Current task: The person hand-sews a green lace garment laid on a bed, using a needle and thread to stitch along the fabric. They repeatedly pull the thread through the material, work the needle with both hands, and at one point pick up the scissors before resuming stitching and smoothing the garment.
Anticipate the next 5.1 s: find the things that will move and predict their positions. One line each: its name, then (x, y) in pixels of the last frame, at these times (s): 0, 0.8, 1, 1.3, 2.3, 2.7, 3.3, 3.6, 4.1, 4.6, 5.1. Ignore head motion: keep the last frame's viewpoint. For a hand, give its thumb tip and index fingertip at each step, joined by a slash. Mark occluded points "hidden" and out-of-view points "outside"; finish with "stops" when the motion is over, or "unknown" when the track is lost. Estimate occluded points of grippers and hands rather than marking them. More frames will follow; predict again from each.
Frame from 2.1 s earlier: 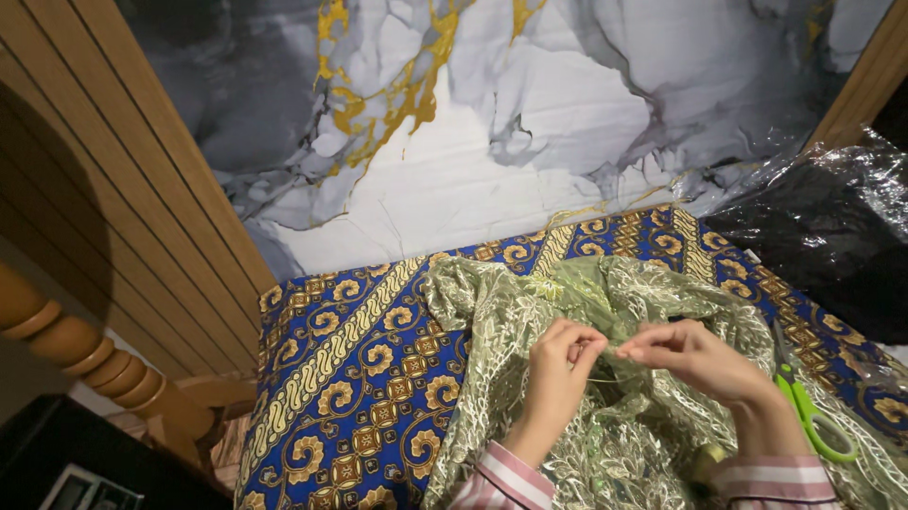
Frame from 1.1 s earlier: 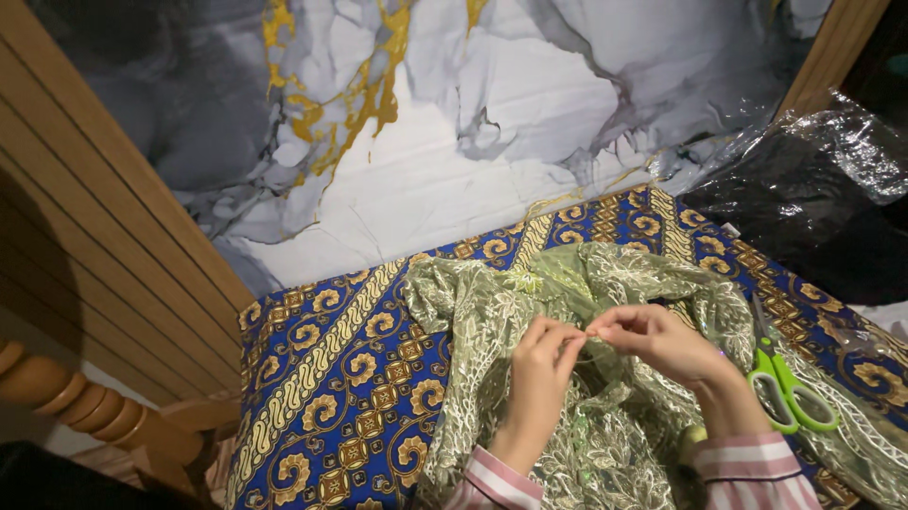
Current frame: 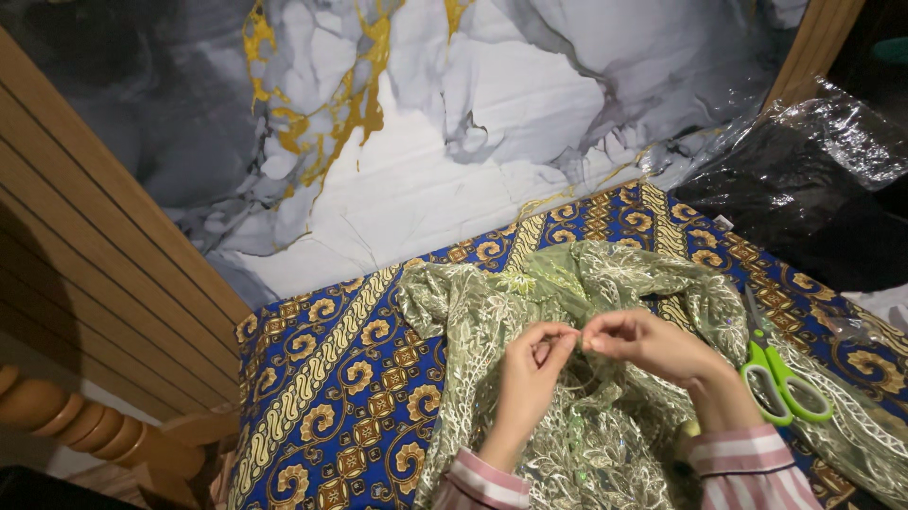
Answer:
needle with thread: (579, 334) (566, 333) (565, 332) (574, 337) (599, 342) (583, 346) (596, 333) (604, 323) (605, 325) (606, 328) hidden
left hand: (573, 340)/(575, 333) (556, 333)/(565, 329) (553, 331)/(563, 325) (564, 336)/(574, 333) (589, 359)/(596, 357) (575, 354)/(584, 354) (580, 355)/(586, 356) (580, 356)/(585, 357) (573, 359)/(582, 363) (579, 368)/(583, 377) (559, 376)/(562, 369)
right hand: (590, 349)/(583, 352) (579, 360)/(568, 346) (576, 360)/(565, 345) (573, 348)/(574, 344) (626, 280)/(619, 288) (594, 342)/(581, 330) (614, 309)/(613, 312) (629, 290)/(631, 292) (633, 286)/(638, 290) (636, 279)/(643, 286) (691, 293)/(686, 281)

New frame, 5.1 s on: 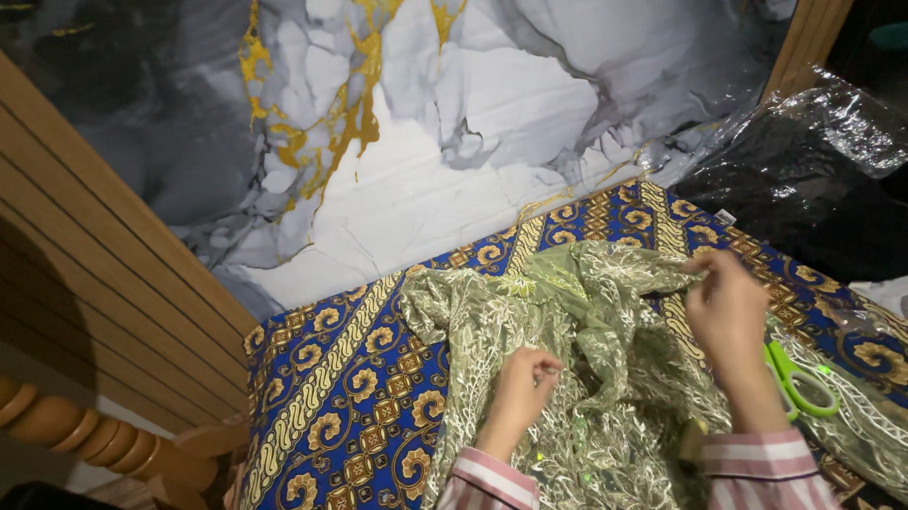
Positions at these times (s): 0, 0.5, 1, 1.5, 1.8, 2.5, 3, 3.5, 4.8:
green lace garment: (593, 388) (597, 386) (597, 385) (598, 386) (601, 386) (597, 379) (567, 382) stops
left hand: (562, 378)/(565, 371) (598, 386)/(595, 373) (580, 385)/(580, 350) (611, 326)/(585, 325) (598, 320)/(597, 320) (555, 280)/(562, 267) (530, 368)/(560, 337) (501, 327)/(515, 314) (561, 470)/(586, 462)
right hand: (692, 292)/(687, 280) (624, 362)/(632, 355) (621, 317)/(633, 319) (628, 307)/(641, 317) (630, 311)/(638, 315) (639, 302)/(662, 303) (574, 372)/(575, 344) stops

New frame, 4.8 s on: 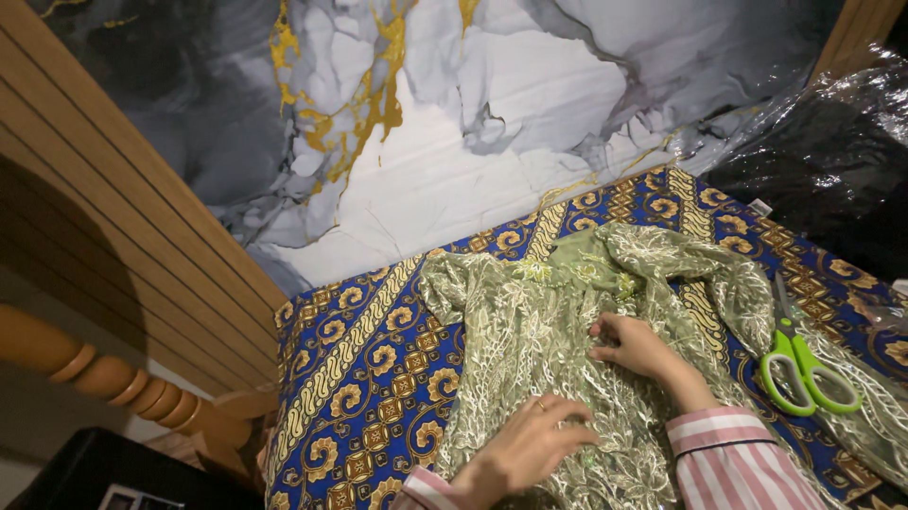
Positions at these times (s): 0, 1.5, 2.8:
left hand: (572, 450)/(598, 443) outside/(605, 507) (595, 478)/(588, 448)
right hand: (590, 355)/(597, 333) (566, 325)/(575, 319) (569, 330)/(577, 327)

